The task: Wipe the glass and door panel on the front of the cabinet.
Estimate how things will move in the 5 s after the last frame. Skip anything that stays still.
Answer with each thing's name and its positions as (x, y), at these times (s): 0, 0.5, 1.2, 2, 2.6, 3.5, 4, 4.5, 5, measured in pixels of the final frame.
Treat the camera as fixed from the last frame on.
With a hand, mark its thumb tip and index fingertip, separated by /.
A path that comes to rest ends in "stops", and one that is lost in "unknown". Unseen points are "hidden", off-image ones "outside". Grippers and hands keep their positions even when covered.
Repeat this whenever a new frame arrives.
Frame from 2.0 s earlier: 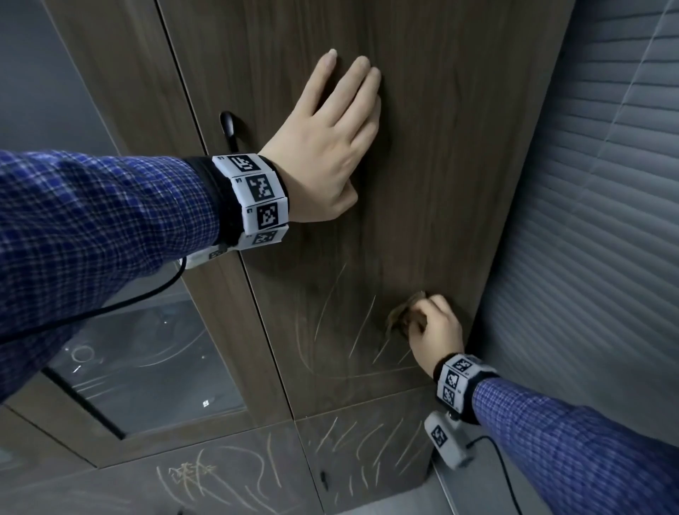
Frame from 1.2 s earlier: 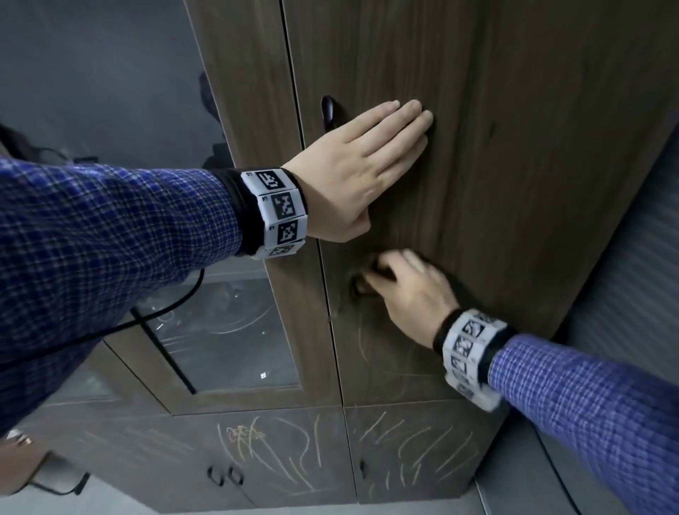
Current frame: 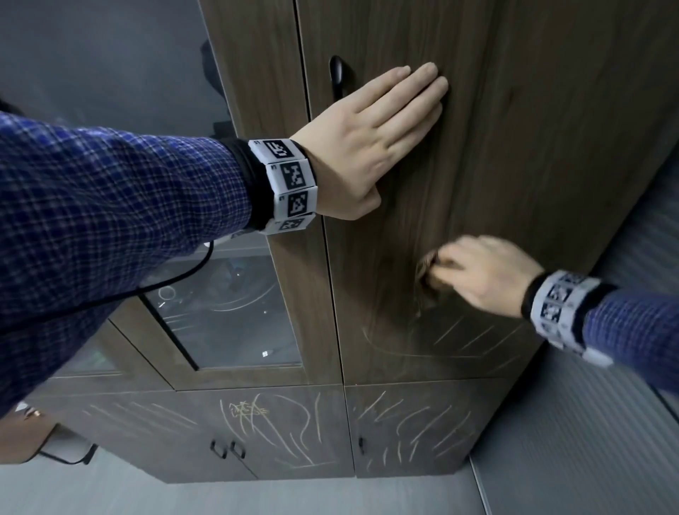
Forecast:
brown cleaning cloth: (429, 278) (410, 317) (394, 356) (430, 287) (432, 333) (414, 356) (497, 334) (484, 347) (473, 359)
left hand: (385, 183)/(435, 90) (390, 184)/(435, 94) (393, 189)/(433, 94) (409, 251)/(461, 191) (414, 268)/(463, 207) (416, 265)/(465, 208) (416, 265)/(465, 209) (419, 264)/(466, 210) (422, 260)/(468, 208)
right hand: (457, 274)/(444, 270) (441, 336)/(416, 319) (419, 355)/(393, 338) (461, 322)/(446, 270) (417, 350)/(432, 333) (407, 352)/(403, 365) (479, 323)/(474, 332) unknown

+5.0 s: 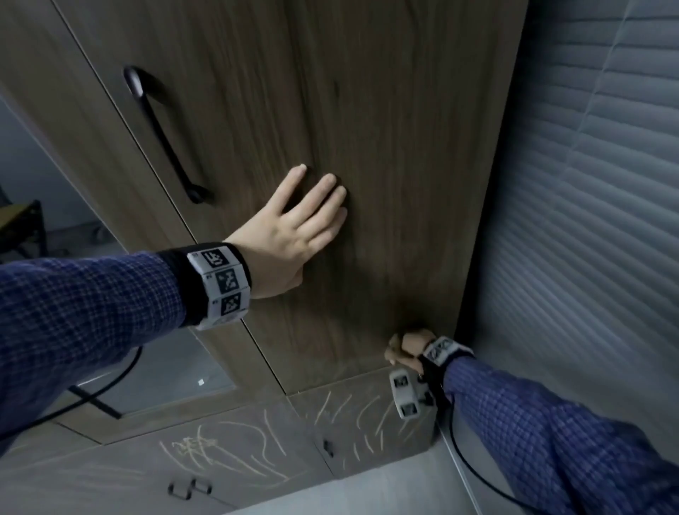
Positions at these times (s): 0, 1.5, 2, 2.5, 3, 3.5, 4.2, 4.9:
brown cleaning cloth: (399, 345) (429, 296) (303, 378) (365, 373) (286, 359) (387, 248) (284, 318) (175, 349)
left hand: (311, 262)/(343, 204) (324, 276)/(349, 210) (322, 274)/(346, 210) (317, 272)/(343, 204) (305, 274)/(334, 212) (304, 278)/(329, 221) (267, 328)/(263, 322) (110, 375)/(95, 367)
right hand: (404, 342)/(401, 338) (408, 312)/(407, 310) (299, 383)/(294, 385) (359, 374)/(360, 374) (296, 361)/(287, 348) (396, 247)/(386, 231) (271, 331)/(262, 321) (199, 329)/(187, 312)

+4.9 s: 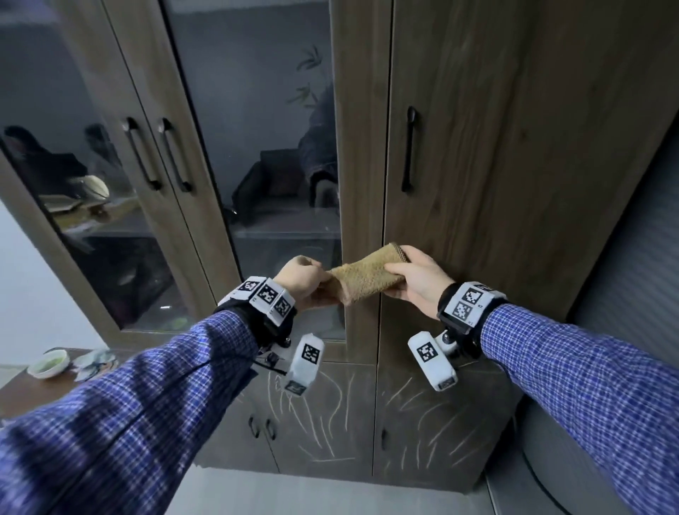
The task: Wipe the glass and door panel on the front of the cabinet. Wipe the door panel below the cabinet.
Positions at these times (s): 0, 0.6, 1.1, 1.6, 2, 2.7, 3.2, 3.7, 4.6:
brown cleaning cloth: (368, 275) (341, 300) (356, 275) (351, 259) (370, 293) (407, 243) (435, 337) (466, 435) (413, 372)
left hand: (326, 280)/(326, 270) (327, 304)/(331, 331) (319, 221)/(314, 230) (340, 206)/(363, 233) (363, 261)/(374, 260) (338, 227)/(373, 236) (393, 309)/(418, 311) (385, 422)/(382, 407) (369, 429)/(371, 403)
right hand: (385, 267)/(380, 255) (354, 273)/(351, 271) (384, 221)/(376, 224) (377, 228)/(358, 236) (396, 267)/(376, 273) (461, 228)/(455, 194) (456, 317)/(441, 319) (467, 427)/(467, 421) (402, 386)/(397, 377)

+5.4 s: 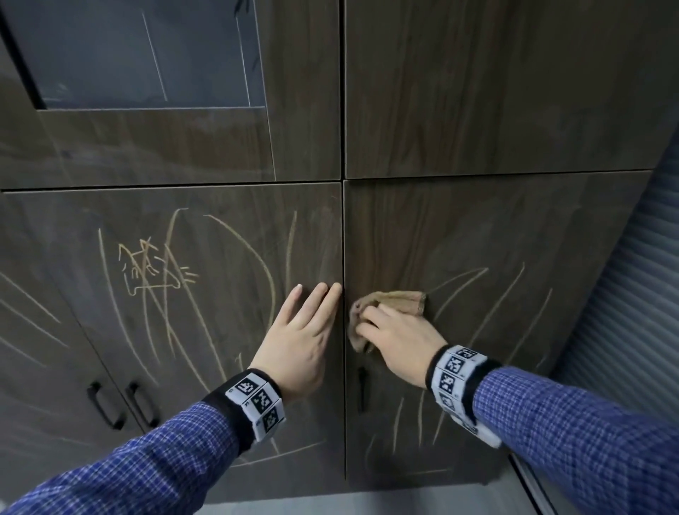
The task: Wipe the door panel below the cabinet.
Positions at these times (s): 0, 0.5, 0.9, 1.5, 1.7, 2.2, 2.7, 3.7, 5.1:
brown cleaning cloth: (382, 312) (433, 342) (492, 204) (524, 208) (501, 318) (532, 349) (572, 280) (516, 272) (470, 414)
left hand: (311, 353)/(326, 304) (364, 309)/(373, 246) (368, 318)/(372, 247) (429, 301)/(432, 228) (451, 288)/(466, 224) (447, 293)/(459, 229) (445, 295)/(459, 230) (433, 316)/(434, 251) (374, 388)/(374, 340)
right hand: (382, 341)/(365, 334) (439, 375)/(423, 370) (469, 245)/(456, 236) (502, 247)/(486, 236) (499, 347)/(483, 340) (525, 374)/(506, 365) (547, 302)/(536, 296) (492, 298)/(482, 286) (472, 442)/(456, 436)

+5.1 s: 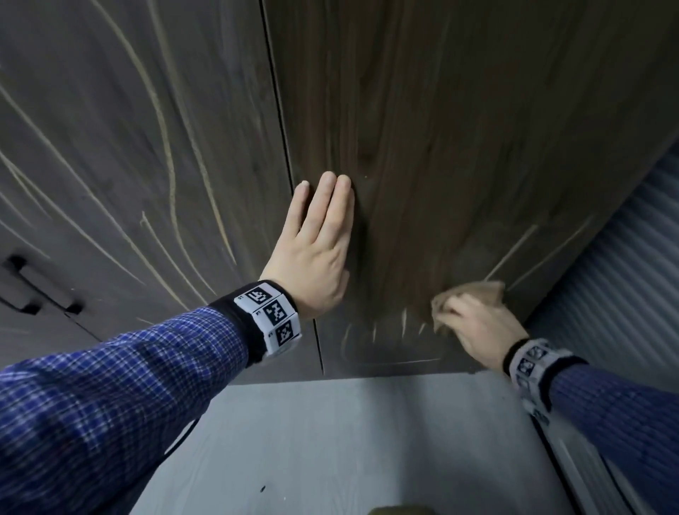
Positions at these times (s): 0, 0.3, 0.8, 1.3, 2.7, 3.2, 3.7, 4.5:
brown cleaning cloth: (465, 299) (536, 170) (641, 138) (553, 250) (421, 327) (441, 323) (419, 334) (329, 341)
left hand: (339, 262)/(338, 196) (400, 252)/(431, 172) (406, 263)/(436, 176) (414, 267)/(436, 181) (358, 310)/(380, 254) (338, 297)/(374, 260) (320, 307)/(351, 270) (324, 323)/(345, 279)
right hand: (463, 329)/(444, 323) (505, 210)/(484, 203) (618, 172)/(591, 163) (547, 272)/(523, 264) (417, 356)/(396, 332) (455, 358)/(415, 337) (438, 367)/(406, 352) (335, 382)/(330, 367)

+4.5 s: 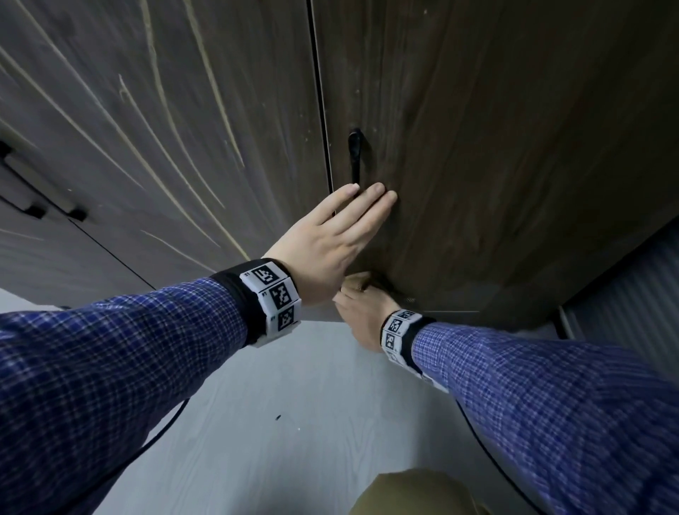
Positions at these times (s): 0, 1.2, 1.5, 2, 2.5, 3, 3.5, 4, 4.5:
brown cleaning cloth: (358, 281) (377, 278) (511, 300) (462, 269) (628, 184) (463, 225) (415, 266) outside hidden
left hand: (353, 251)/(384, 200) (358, 242)/(380, 201) (348, 251)/(379, 203) (417, 233)/(464, 175) (404, 227)/(469, 184) (384, 231)/(432, 169) (324, 218)/(361, 152) outside unknown
right hand: (362, 325)/(356, 309) (383, 321)/(371, 308) (515, 329)/(504, 325) (472, 312)/(450, 298) (608, 228)/(587, 207) (463, 259)/(432, 232) (423, 296)/(413, 299) outside unknown

